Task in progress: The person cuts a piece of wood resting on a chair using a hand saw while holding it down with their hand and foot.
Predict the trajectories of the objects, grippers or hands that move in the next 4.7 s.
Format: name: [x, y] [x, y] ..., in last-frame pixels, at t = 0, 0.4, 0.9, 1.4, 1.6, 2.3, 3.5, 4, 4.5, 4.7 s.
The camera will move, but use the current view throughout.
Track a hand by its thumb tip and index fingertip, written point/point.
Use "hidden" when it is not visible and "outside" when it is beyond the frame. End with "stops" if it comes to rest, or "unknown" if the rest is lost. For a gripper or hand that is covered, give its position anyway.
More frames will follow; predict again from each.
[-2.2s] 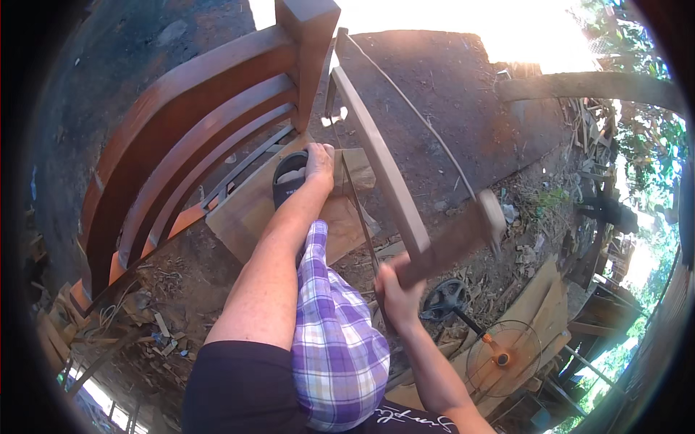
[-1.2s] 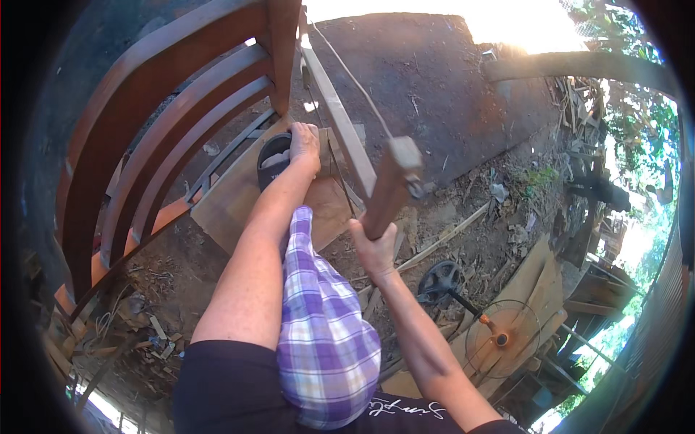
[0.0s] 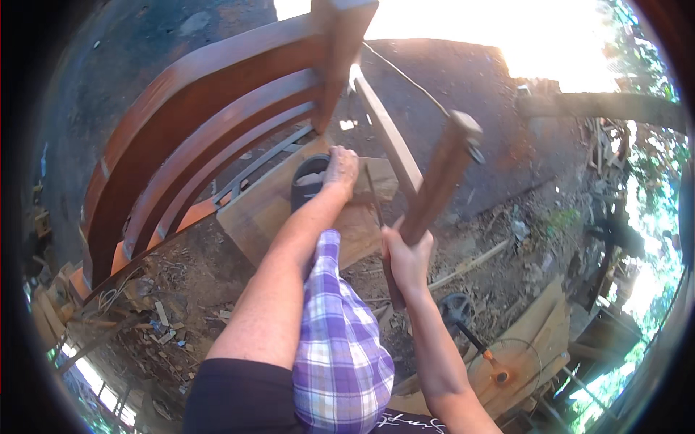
wooden frame bow saw: [401, 163] [383, 146] [402, 168] [426, 206] [416, 145] [391, 125] [381, 114] [392, 132] [415, 180] [395, 136]
left hand: [344, 180]/[347, 155] [341, 188]/[347, 156] [340, 189]/[346, 153] [340, 196]/[347, 154] [340, 193]/[347, 155] [341, 172]/[340, 145] [339, 182]/[337, 147] [340, 182]/[338, 146] [339, 196]/[344, 151] [338, 195]/[344, 154]
right hand: [386, 235]/[393, 242] [375, 205]/[378, 204] [386, 249]/[389, 258] [402, 274]/[404, 283] [396, 208]/[399, 218] [383, 186]/[385, 197] [377, 177]/[379, 180] [393, 202]/[397, 209] [400, 260]/[402, 265] [388, 195]/[390, 202]

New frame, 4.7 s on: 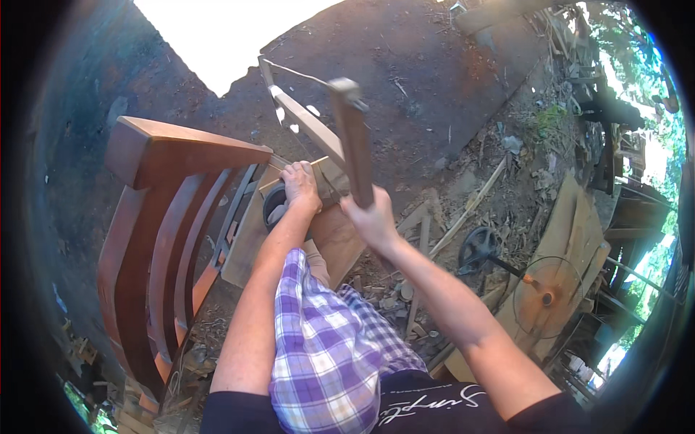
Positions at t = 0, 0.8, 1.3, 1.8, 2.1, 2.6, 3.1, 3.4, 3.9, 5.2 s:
wooden frame bow saw: [327, 142] [324, 133] [315, 126] [322, 130] [331, 149] [318, 120] [322, 131] [336, 149] [304, 122] [314, 128]
left hand: [313, 206]/[300, 166] [313, 201]/[297, 161] [312, 203]/[297, 164] [313, 204]/[297, 164] [312, 205]/[298, 166] [312, 185]/[302, 163] [311, 180]/[304, 162] [311, 177]/[303, 162] [316, 191]/[304, 163] [314, 198]/[301, 162]
right hand: [347, 203]/[352, 208] [338, 195]/[338, 192] [330, 183]/[331, 182] [336, 186]/[335, 186] [353, 222]/[356, 223] [331, 170]/[336, 178] [335, 179]/[341, 188] [350, 209]/[357, 217] [322, 162]/[326, 170] [329, 172]/[333, 180]

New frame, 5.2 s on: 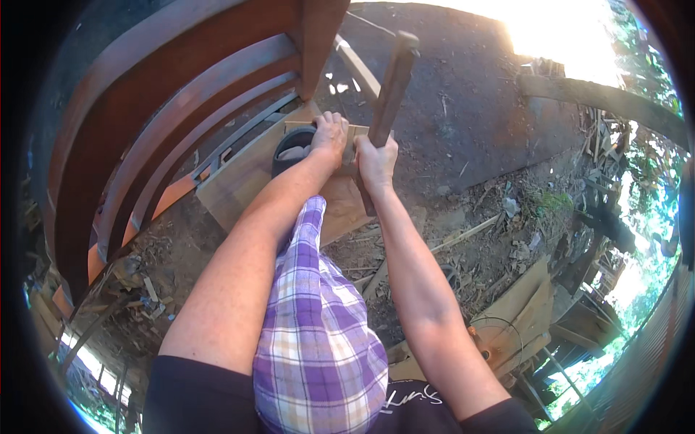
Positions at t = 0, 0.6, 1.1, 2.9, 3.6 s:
wooden frame bow saw: [374, 92] [398, 104] [393, 124] [372, 84] [383, 80]
left hand: [328, 159]/[335, 119] [330, 151]/[336, 122] [332, 154]/[336, 122] [331, 145]/[332, 118] [340, 139]/[334, 107]
right hand: [364, 140]/[364, 149] [377, 149]/[376, 160] [374, 175]/[377, 185] [362, 132]/[362, 137] [369, 119]/[373, 122]

